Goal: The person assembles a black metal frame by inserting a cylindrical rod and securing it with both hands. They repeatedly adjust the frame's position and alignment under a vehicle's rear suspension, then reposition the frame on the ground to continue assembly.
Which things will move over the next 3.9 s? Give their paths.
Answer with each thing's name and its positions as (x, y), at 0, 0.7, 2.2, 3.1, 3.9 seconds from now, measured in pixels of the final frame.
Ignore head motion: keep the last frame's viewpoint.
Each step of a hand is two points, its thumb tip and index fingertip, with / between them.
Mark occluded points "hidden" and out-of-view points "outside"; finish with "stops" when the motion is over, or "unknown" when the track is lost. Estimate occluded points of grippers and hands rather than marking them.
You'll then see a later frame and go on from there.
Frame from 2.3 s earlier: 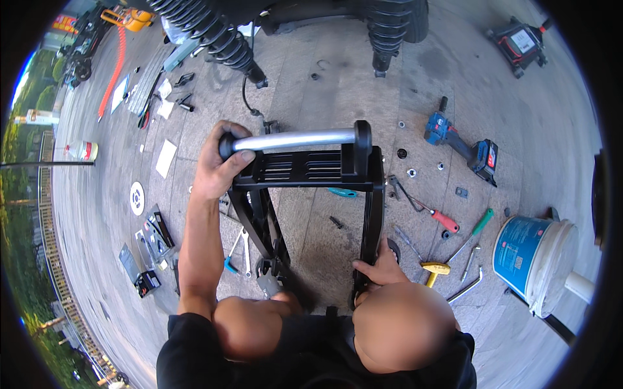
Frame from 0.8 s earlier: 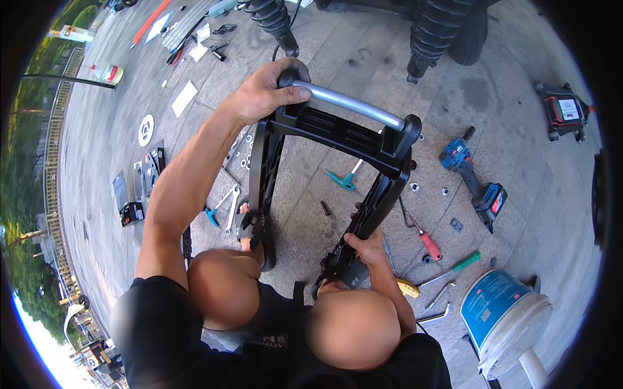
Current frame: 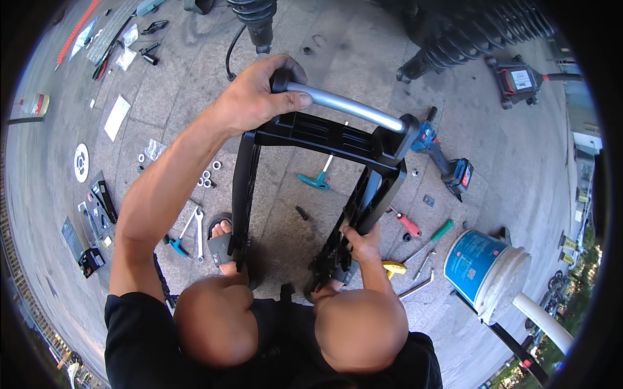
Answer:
black U-shaped metal frame: (319, 136) (315, 124) (317, 130) (316, 104) (325, 52)
silver cylindrical rod: (346, 106) (330, 94) (328, 92) (325, 73) (333, 23)
left hand: (312, 103)/(304, 86) (285, 94)/(285, 73) (280, 93)/(284, 70) (202, 120)/(208, 118) (164, 82)/(173, 85)
right hand: (343, 228)/(352, 211) (346, 221)/(359, 200) (344, 227)/(358, 201) (349, 204)/(357, 180) (361, 153)/(368, 128)

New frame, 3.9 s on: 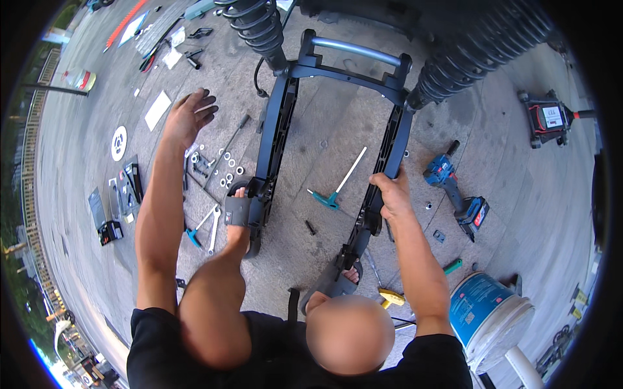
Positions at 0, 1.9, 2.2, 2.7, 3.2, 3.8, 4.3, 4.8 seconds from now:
black U-shaped metal frame: (348, 78) (359, 39) (361, 36) (360, 35) (356, 58) (355, 129) (362, 130) (366, 129)
silver cylindrical rod: (356, 50) (371, 18) (371, 16) (376, 16) (369, 35) (364, 111) (358, 108) (368, 112)
left hand: (199, 90)/(208, 93) (245, 16)/(252, 19) (245, 16)/(251, 19) (247, 13)/(252, 17) (247, 17)/(252, 21) (297, 121)/(295, 115) (353, 64)/(354, 55) (352, 60)/(348, 53)
right hand: (371, 179)/(384, 156) (383, 144)/(393, 128) (382, 142)/(393, 128) (380, 141)/(390, 128) (375, 163)/(388, 148) (359, 213)/(376, 198) (351, 209)/(371, 198) (351, 208)/(374, 200)

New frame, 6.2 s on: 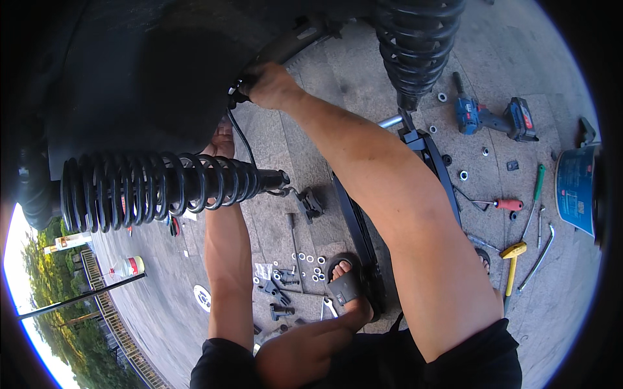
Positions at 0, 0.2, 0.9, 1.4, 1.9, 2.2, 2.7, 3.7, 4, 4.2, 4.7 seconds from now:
black U-shaped metal frame: (411, 139) (411, 139) (411, 139) (411, 139) (411, 139) (411, 139) (411, 139) (371, 167) (370, 166) (370, 167) (373, 161)
silver cylindrical rod: (388, 123) (388, 123) (388, 123) (388, 123) (388, 123) (388, 123) (388, 123) (388, 123) (388, 123) (388, 123) (366, 135)
left hand: (195, 120)/(203, 112) (195, 121)/(201, 114) (198, 116)/(203, 113) (198, 119)/(204, 115) (200, 120)/(205, 116) (199, 129)/(210, 124) (324, 175)/(320, 164) (323, 146)/(323, 142) (328, 146)/(327, 143) (328, 147)/(326, 143) (341, 146)/(333, 145)
right hand: (244, 88)/(243, 78) (238, 92)/(237, 83) (236, 93)/(234, 87) (236, 91)/(234, 89) (238, 96)/(236, 85) (275, 116)/(273, 96) (468, 206)/(467, 195) (470, 205)/(468, 195) (460, 174)/(460, 166) (431, 122)/(433, 118) (413, 122)/(418, 117)

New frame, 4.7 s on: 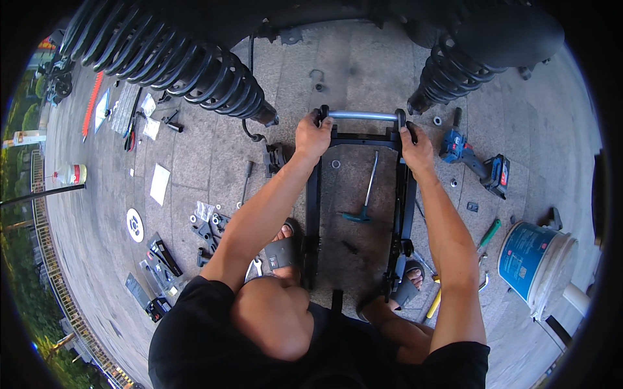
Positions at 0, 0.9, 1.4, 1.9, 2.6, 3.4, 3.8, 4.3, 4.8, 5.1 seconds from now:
black U-shaped metal frame: (362, 139) (362, 139) (349, 139) (354, 144) (368, 144) (375, 147) (377, 146) (373, 145) (366, 146) (365, 144)
silver cylindrical rod: (362, 116) (362, 115) (358, 115) (366, 122) (377, 132) (384, 155) (430, 182) (441, 200) (447, 211) (447, 211)
left hand: (329, 118)/(320, 114) (329, 117)/(319, 116) (320, 113)/(323, 111) (328, 115)/(329, 112) (338, 118)/(341, 114) (336, 121)/(337, 117) (336, 120)/(336, 118) (332, 116)/(334, 116) (322, 111)/(325, 112) (330, 117)/(323, 109)
right hand: (404, 128)/(409, 126) (393, 129)/(405, 121) (361, 125)/(361, 102) (353, 124)/(351, 109) (353, 97)/(355, 103) (359, 120)/(364, 126) (403, 161)/(408, 161) (442, 209)/(446, 196) (411, 222)/(424, 209) (388, 229)/(408, 211)

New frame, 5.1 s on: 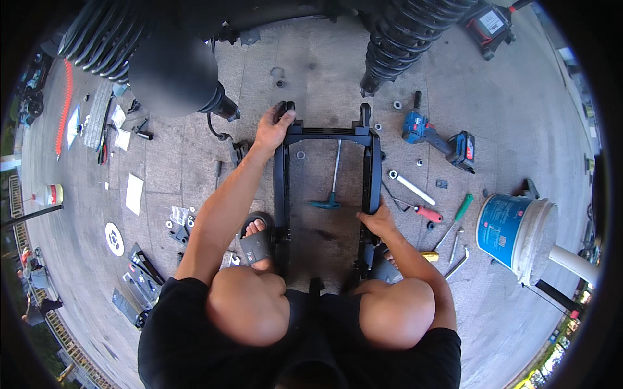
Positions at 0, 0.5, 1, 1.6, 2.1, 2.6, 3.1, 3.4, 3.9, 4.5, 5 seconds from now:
black U-shaped metal frame: (328, 133) (326, 133) (325, 133) (313, 91) (291, 54) (290, 41) (286, 35) stops
left hand: (292, 111)/(285, 104) (296, 123)/(283, 107) (290, 123)/(278, 109) (175, 150)/(179, 146) (168, 63)/(180, 61) (164, 50)/(175, 47) (159, 51)/(170, 49) (162, 44)/(173, 42) (159, 44)/(168, 42) (176, 39)/(182, 37) (175, 49)/(179, 44)
right hand: (360, 214)/(377, 194) (366, 208)/(381, 182) (364, 208)/(378, 181) (369, 178)/(375, 150) (357, 146)/(363, 115) (356, 133)/(363, 103) (353, 125)/(359, 99) (354, 122)/(361, 95) (353, 120)/(356, 97) (355, 119)/(358, 93) (348, 123)/(360, 96)

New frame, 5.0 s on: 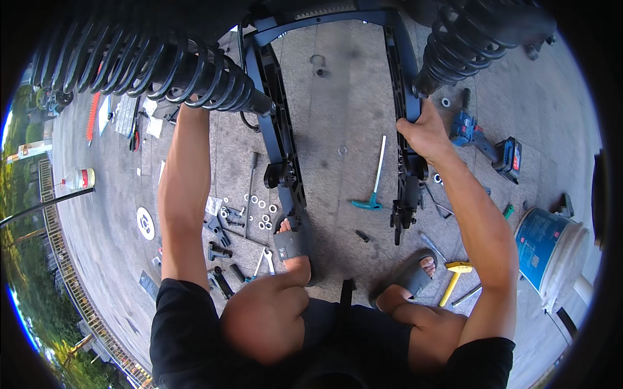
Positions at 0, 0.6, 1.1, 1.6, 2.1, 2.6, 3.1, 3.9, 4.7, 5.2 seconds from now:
black U-shaped metal frame: (320, 18) (320, 18) (323, 19) (295, 28) (296, 27) (303, 26) (306, 25) (317, 20) (323, 23) (321, 25)
silver cylindrical rod: (460, 192) (460, 192) (460, 192) (460, 192) (460, 192) (460, 192) (460, 192) (460, 192) (358, 147) outside
left hand: (202, 37)/(207, 31) (307, 204)/(295, 184) (306, 198)/(304, 183) (302, 204)/(302, 189) (305, 206)/(304, 189) (307, 213)/(306, 199) (301, 206)/(303, 193) (291, 202)/(294, 182) (298, 197)/(296, 184) (300, 197)/(298, 180)
right hand: (395, 121)/(408, 91) (399, 117)/(417, 83) (340, 131)/(336, 97) (279, 8)/(283, 5) (273, 4)/(278, 3) (271, 0)/(277, 0) (271, 2)/(277, 2) (451, 147)/(452, 141) (375, 99)/(377, 90) outside

